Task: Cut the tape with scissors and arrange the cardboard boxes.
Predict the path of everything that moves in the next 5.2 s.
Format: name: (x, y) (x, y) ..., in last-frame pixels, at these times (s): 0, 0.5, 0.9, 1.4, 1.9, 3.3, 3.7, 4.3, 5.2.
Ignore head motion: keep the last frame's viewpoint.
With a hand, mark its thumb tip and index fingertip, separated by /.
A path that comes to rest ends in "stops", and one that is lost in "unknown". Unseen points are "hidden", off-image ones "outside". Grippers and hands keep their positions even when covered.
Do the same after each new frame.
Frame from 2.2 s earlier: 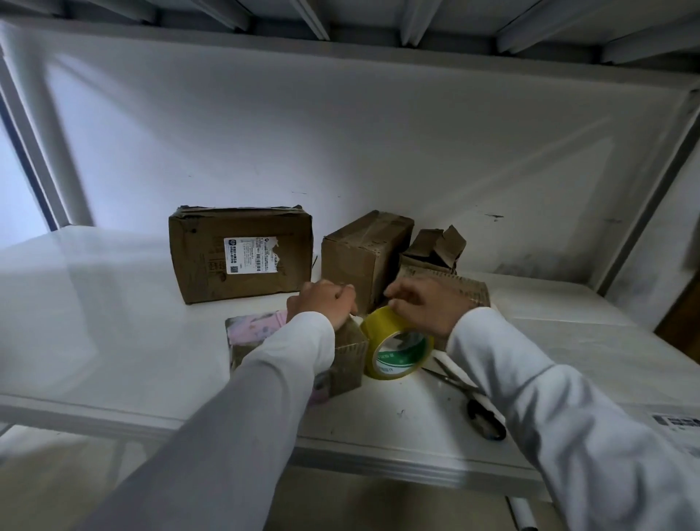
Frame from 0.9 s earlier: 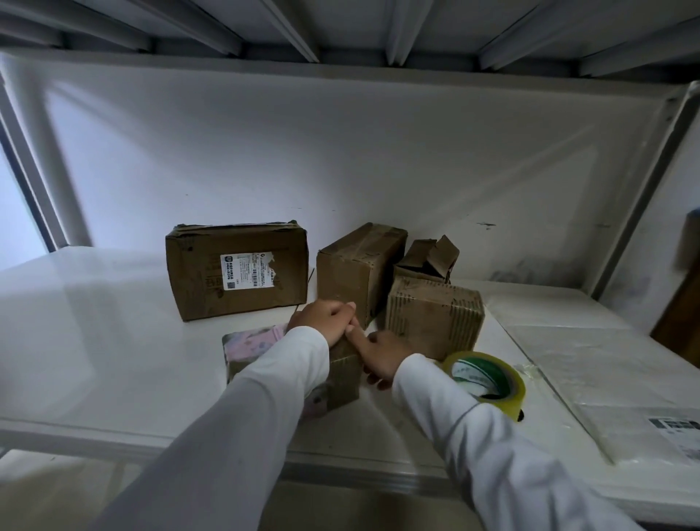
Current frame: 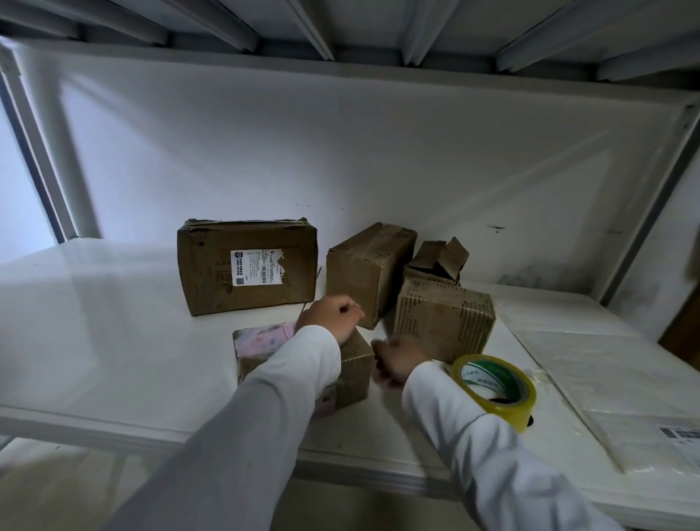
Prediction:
small cardboard box with pink label: (303, 365) (304, 365) (322, 336) (305, 340) (292, 341) (283, 362) (284, 363) (288, 338) (222, 315)
left hand: (356, 305)/(363, 315) (335, 291)/(327, 286) (303, 290)/(286, 305) (313, 341)/(296, 275) (300, 333)/(268, 269) (272, 319)/(230, 327) (275, 333)/(236, 342) (280, 317)/(253, 335) (232, 345)/(161, 317)
right hand: (374, 338)/(368, 359) (345, 328)/(367, 346) (371, 329)/(374, 356) (331, 278)/(320, 261) (263, 302)/(256, 289) (293, 312)/(322, 311) (311, 329)/(321, 341) (331, 336)/(334, 328) (439, 307)/(461, 277)

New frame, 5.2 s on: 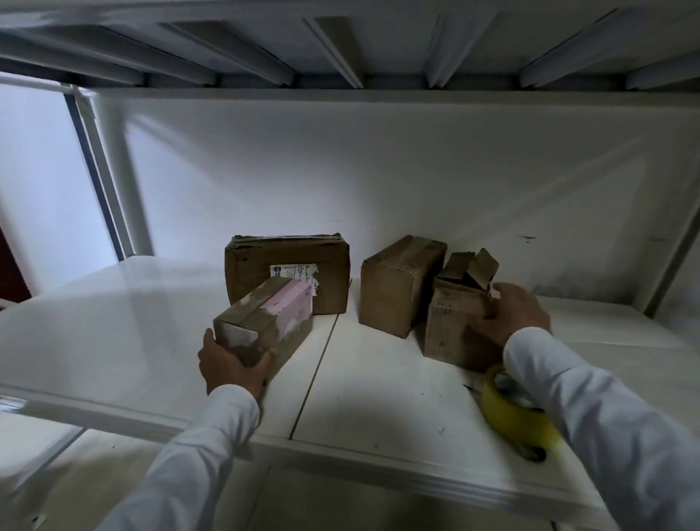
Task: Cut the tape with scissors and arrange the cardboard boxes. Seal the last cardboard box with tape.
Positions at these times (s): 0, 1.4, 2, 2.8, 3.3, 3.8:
small cardboard box with pink label: (266, 324) (248, 320) (230, 316) stops
yellow tape roll: (517, 407) (517, 407) (517, 407) (533, 395) (553, 383) (568, 363)
small closed cardboard box with printed stripes: (476, 326) (295, 327) (284, 316) stops
small cardboard box with loose flaps and white label: (465, 274) (465, 274) (465, 274) (465, 274) (465, 274) (477, 287)
left hand: (275, 351)/(213, 325) (253, 337)/(202, 328) (264, 346)/(228, 321) (473, 382)/(475, 384) (507, 354)/(501, 353) (508, 310)/(486, 273)
right hand: (470, 316)/(491, 287) (288, 314)/(300, 320) (426, 333)/(445, 321) (480, 408)/(490, 399) (509, 364)/(511, 324) (532, 333)/(528, 331)

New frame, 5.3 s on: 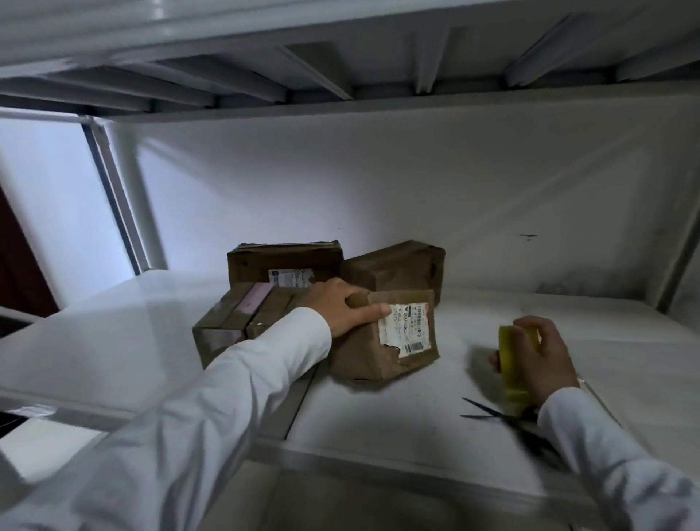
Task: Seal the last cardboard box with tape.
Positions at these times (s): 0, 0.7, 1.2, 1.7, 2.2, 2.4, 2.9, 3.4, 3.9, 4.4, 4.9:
yellow tape roll: (517, 365) (446, 348) (433, 341) (495, 329) (441, 375) (431, 384) (432, 385) (453, 370) (445, 340) (456, 379) (453, 378)
small cardboard box with loose flaps and white label: (383, 335) (390, 397) (391, 406) (371, 375) (372, 371) (372, 369) (352, 364) (354, 377) (365, 380) stops
left hand: (389, 306)/(376, 299) (380, 356)/(379, 337) (376, 407)/(399, 322) (383, 373)/(350, 308) (374, 372)/(356, 303) (373, 366)/(357, 302) (361, 333)/(352, 337) (365, 339)/(341, 328) (419, 296)/(419, 301) (389, 311)/(382, 317) (382, 314)/(371, 311)
right hand: (505, 329)/(508, 325) (414, 346)/(435, 310) (405, 342)/(428, 305) (466, 313)/(501, 280) (420, 338)/(440, 324) (413, 345)/(437, 333) (412, 355)/(439, 336) (420, 344)/(435, 321) (413, 328)/(421, 297) (414, 315)/(438, 345) (417, 322)/(429, 327)

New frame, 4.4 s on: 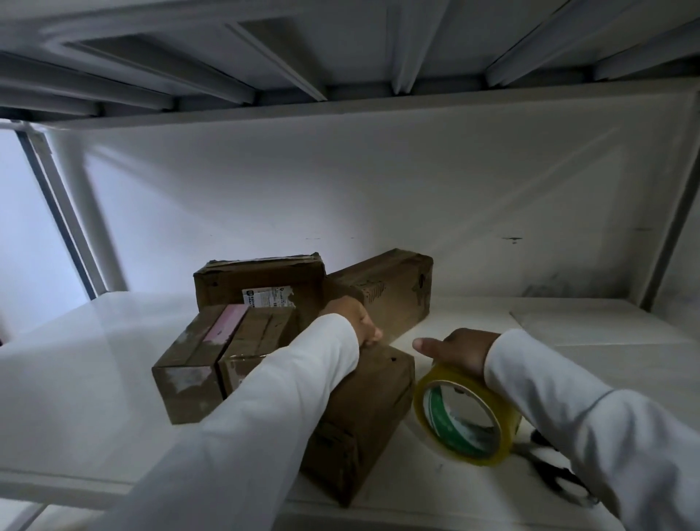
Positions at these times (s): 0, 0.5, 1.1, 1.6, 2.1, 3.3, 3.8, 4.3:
yellow tape roll: (466, 414) (458, 408) (451, 406) (448, 409) (447, 409) (452, 396) (453, 412) (451, 417)
left hand: (380, 331)/(373, 339) (372, 335)/(360, 331) (369, 328)/(364, 335) (369, 333)/(363, 325) (384, 342)/(382, 318) (386, 341)/(378, 323) (385, 344)/(378, 325) (401, 360)/(403, 345)
right hand: (410, 337)/(437, 367) (412, 343)/(424, 345) (410, 352)/(405, 353) (409, 364)/(405, 363) (407, 363)/(407, 364) (401, 341)/(408, 348) (409, 358)/(414, 372) (406, 362)/(415, 373)

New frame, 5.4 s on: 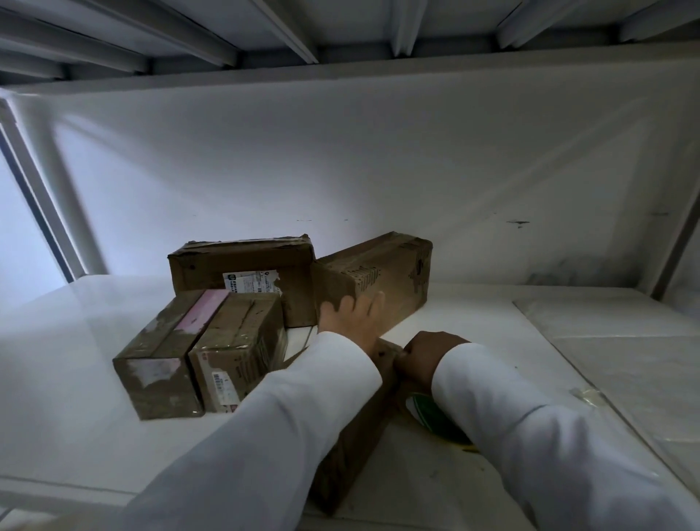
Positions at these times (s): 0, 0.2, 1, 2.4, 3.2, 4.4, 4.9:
yellow tape roll: (440, 416) (439, 415) (439, 415) (357, 307) (364, 323) (405, 408) (403, 413)
small cardboard box with loose flaps and white label: (345, 419) (349, 416) (347, 410) (319, 398) (317, 418) (321, 404) (315, 400)
left hand: (371, 341)/(378, 288) (401, 348)/(411, 294) (390, 340)/(354, 348) (328, 315)/(324, 330) (369, 371)/(313, 307) (359, 387)/(341, 310) (394, 345)/(338, 303)
right hand: (397, 354)/(407, 366) (395, 352)/(407, 365) (395, 354)/(407, 364) (348, 268)/(337, 302) (331, 264)/(344, 317) (390, 357)/(392, 392) (384, 357)/(397, 379)

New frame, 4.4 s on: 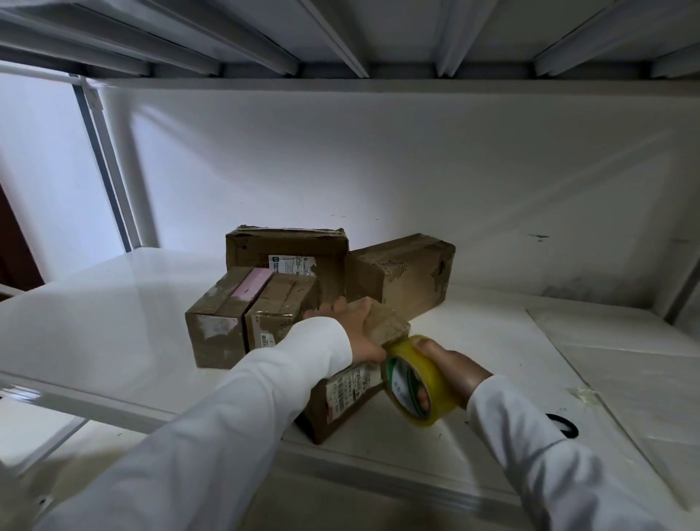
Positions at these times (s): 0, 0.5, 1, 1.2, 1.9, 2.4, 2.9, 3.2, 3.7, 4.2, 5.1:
yellow tape roll: (419, 380) (416, 386) (415, 386) (416, 384) (420, 380) (425, 316) (415, 303) (408, 293) (410, 298) (434, 331) (435, 392)
small cardboard box with loose flaps and white label: (348, 369) (342, 366) (340, 368) (344, 370) (347, 356) (379, 353) (379, 338) (379, 340) (379, 339) (374, 339) (374, 336)
left hand: (382, 358)/(370, 294) (414, 328)/(367, 289) (409, 324)/(369, 286) (394, 311)/(376, 294) (343, 398)/(290, 326) (346, 345)/(328, 364) (395, 364)/(375, 290) (397, 359)/(382, 295) (399, 362)/(391, 297) (399, 362)/(391, 296) (405, 360)/(403, 299)
right hand: (410, 335)/(408, 367) (404, 336)/(413, 359) (400, 333)/(410, 353) (400, 335)/(409, 356) (401, 329)/(401, 373) (410, 282)/(406, 303) (409, 260)/(395, 294) (392, 281)/(394, 295) (398, 266)/(394, 293) (408, 281)/(410, 322) (404, 344)/(419, 363)

